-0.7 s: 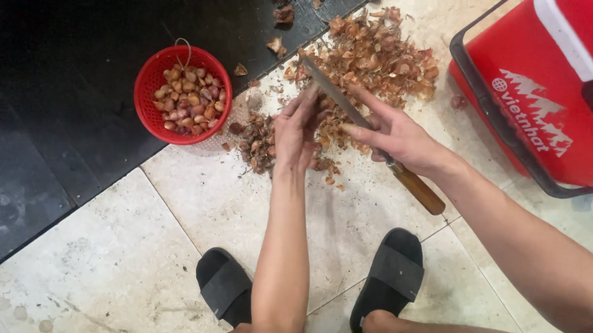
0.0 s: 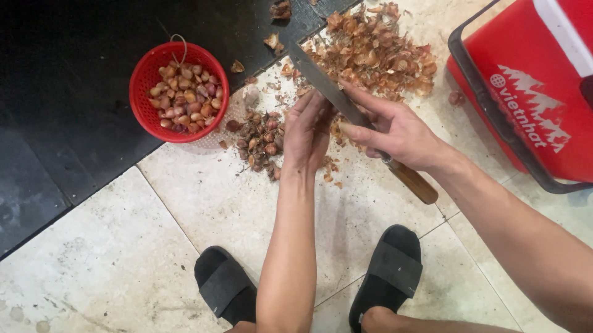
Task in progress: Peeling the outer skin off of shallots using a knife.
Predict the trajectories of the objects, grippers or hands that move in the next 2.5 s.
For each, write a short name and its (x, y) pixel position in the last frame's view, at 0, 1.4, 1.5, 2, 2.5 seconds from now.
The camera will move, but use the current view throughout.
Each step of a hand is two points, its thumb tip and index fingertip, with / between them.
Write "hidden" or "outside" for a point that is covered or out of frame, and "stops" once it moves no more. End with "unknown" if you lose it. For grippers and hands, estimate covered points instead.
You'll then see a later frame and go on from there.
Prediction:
knife with wooden handle: (363, 126) (374, 122) (373, 115) (368, 125) (372, 117)
small shallot: (326, 112) (335, 86) (331, 88) (330, 96) (336, 95)
left hand: (319, 96)/(325, 84) (333, 97)/(327, 81) (325, 96)/(321, 80) (321, 97)/(317, 84) (327, 102)/(327, 84)
right hand: (347, 134)/(344, 83) (367, 117)/(350, 81) (369, 113)/(350, 79) (362, 123)/(345, 71) (377, 112)/(345, 90)

